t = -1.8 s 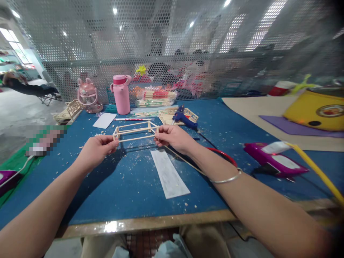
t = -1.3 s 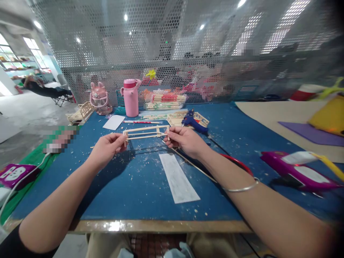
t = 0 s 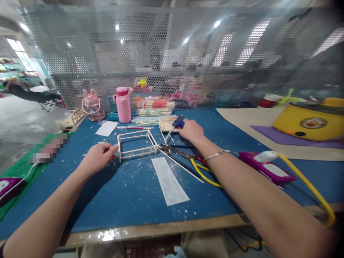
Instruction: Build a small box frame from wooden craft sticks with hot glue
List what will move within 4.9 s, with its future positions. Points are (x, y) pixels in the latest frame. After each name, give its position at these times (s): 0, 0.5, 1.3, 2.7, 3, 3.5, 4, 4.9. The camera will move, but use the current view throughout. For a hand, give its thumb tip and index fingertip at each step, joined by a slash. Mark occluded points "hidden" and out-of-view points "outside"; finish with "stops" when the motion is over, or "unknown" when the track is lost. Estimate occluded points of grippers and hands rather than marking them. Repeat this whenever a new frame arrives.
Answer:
blue hot glue gun: (179, 123) (203, 103) (184, 130) (186, 137) (185, 137) (185, 137) (184, 137) hidden
left hand: (119, 146)/(114, 159) (112, 149)/(120, 138) (121, 149)/(123, 156) (120, 151)/(118, 159) (120, 150)/(118, 160) (120, 150)/(119, 158) (119, 149)/(118, 159) (121, 141)/(122, 152)
right hand: (180, 131)/(183, 125) (195, 114)/(189, 112) (180, 138)/(175, 144) (185, 143)/(177, 140) (184, 145)/(180, 150) (184, 144)/(176, 142) (183, 145)/(176, 144) unknown

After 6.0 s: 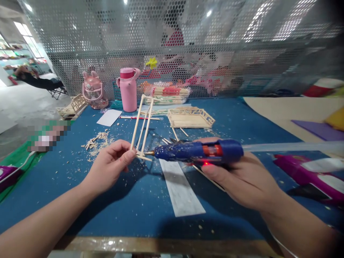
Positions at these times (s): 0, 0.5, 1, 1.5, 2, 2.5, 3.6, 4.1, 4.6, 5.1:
open wooden stick frame: (142, 128) (141, 122) (140, 121) (144, 120) (141, 128) (129, 133) (143, 135) (150, 137) stops
blue hot glue gun: (200, 153) (194, 157) (197, 157) (197, 153) (186, 143) (178, 149) (172, 153) (160, 158) stops
left hand: (138, 150)/(135, 156) (139, 157)/(135, 160) (139, 156)/(135, 159) (139, 158)/(137, 160) (143, 161)/(142, 161) (140, 162)/(140, 165) (132, 159)/(136, 163) (132, 157)/(135, 157) stops
right hand: (197, 161)/(183, 159) (194, 167)/(184, 158) (195, 168)/(188, 158) (196, 163)/(187, 164) (188, 149)/(195, 163) (181, 155)/(190, 165) (178, 161)/(181, 166) (165, 164)/(166, 170) (162, 165)/(159, 167) (165, 165)/(160, 164)

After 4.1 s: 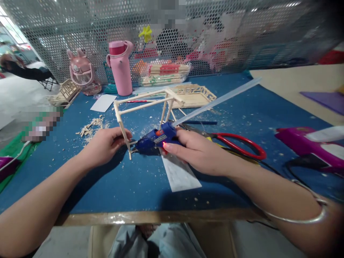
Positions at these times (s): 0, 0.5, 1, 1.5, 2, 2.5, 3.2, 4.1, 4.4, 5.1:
open wooden stick frame: (146, 118) (148, 118) (148, 119) (149, 122) (129, 113) (139, 119) (139, 117) (130, 126) (143, 124) (145, 121)
blue hot glue gun: (157, 138) (154, 139) (156, 139) (199, 125) (182, 103) (188, 104) stops
left hand: (128, 140)/(132, 140) (128, 140)/(132, 141) (129, 140)/(132, 141) (129, 140)/(131, 143) (127, 131)/(130, 131) (131, 139)/(142, 135) (134, 140)/(144, 132) (124, 134)/(125, 122) (131, 144)/(136, 143) (132, 144)/(139, 143)
right hand: (162, 143)/(163, 150) (159, 144)/(156, 147) (162, 145)/(157, 145) (200, 133)/(193, 132) (186, 108)/(185, 99) (137, 139)/(139, 144) (138, 140)/(144, 146) (151, 135)/(153, 148) (150, 144)/(153, 156) (146, 134)/(137, 137)

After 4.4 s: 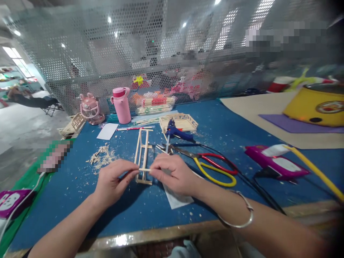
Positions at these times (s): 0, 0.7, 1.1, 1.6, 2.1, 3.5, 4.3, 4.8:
open wooden stick frame: (144, 155) (145, 152) (145, 152) (139, 159) (124, 152) (139, 155) (139, 156) (145, 146)
left hand: (136, 171)/(139, 170) (136, 171)/(142, 169) (136, 170)/(141, 170) (121, 158)/(124, 158) (102, 141)/(101, 143) (138, 170)/(141, 158) (138, 173)/(147, 161) (143, 173)/(144, 167)
right hand: (149, 170)/(152, 179) (146, 162)/(139, 165) (148, 159)/(140, 157) (158, 149)/(158, 137) (168, 147)/(165, 140) (149, 178)/(149, 183) (149, 181)/(147, 185) (150, 172)/(150, 178)

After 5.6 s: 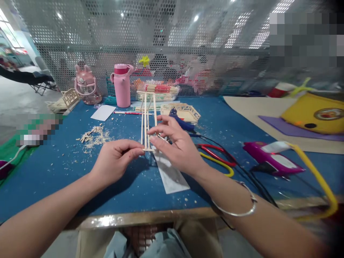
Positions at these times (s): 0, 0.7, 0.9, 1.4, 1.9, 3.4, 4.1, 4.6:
open wooden stick frame: (149, 122) (162, 123) (164, 124) (164, 124) (164, 124) (155, 126) (151, 128) (133, 139)
left hand: (141, 148)/(145, 150) (146, 154)/(149, 157) (145, 152)/(147, 154) (144, 152)/(149, 152) (145, 152)/(149, 151) (125, 136)/(121, 142) (116, 111)/(114, 128) (105, 109)/(112, 114)
right hand: (152, 137)/(148, 134) (144, 148)/(148, 151) (144, 147)/(147, 152) (145, 142)/(149, 150) (144, 144)/(151, 151) (157, 133)/(161, 143) (155, 137)/(159, 147) (149, 142)/(145, 145)

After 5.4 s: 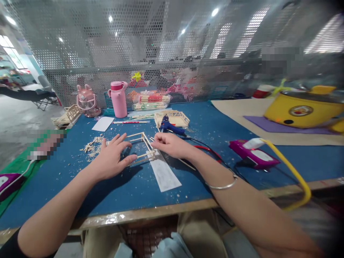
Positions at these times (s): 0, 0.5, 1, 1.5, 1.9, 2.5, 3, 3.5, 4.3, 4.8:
open wooden stick frame: (135, 148) (133, 147) (129, 149) (130, 148) (129, 148) (130, 148) (131, 149) (130, 150) (129, 151) (128, 152)
long white paper strip: (164, 171) (174, 164) (175, 167) (175, 167) (175, 167) (175, 167) (175, 167) (175, 167) (175, 167) hidden
left hand: (135, 156)/(133, 148) (130, 151)/(130, 152) (110, 140)/(113, 137) (110, 133)/(110, 124) (123, 144)/(121, 136) (152, 141)/(141, 127) (147, 142)/(136, 129) (139, 146)/(133, 131) (131, 132)/(126, 123) (128, 138)/(122, 129)
right hand: (151, 148)/(160, 149) (173, 165)/(177, 157) (138, 144)/(136, 133) (138, 129)/(141, 121) (134, 139)/(137, 129) (161, 113)/(160, 104) (140, 130)/(142, 118) (127, 142)/(137, 130) (132, 135)/(139, 122) (128, 139)/(136, 128)

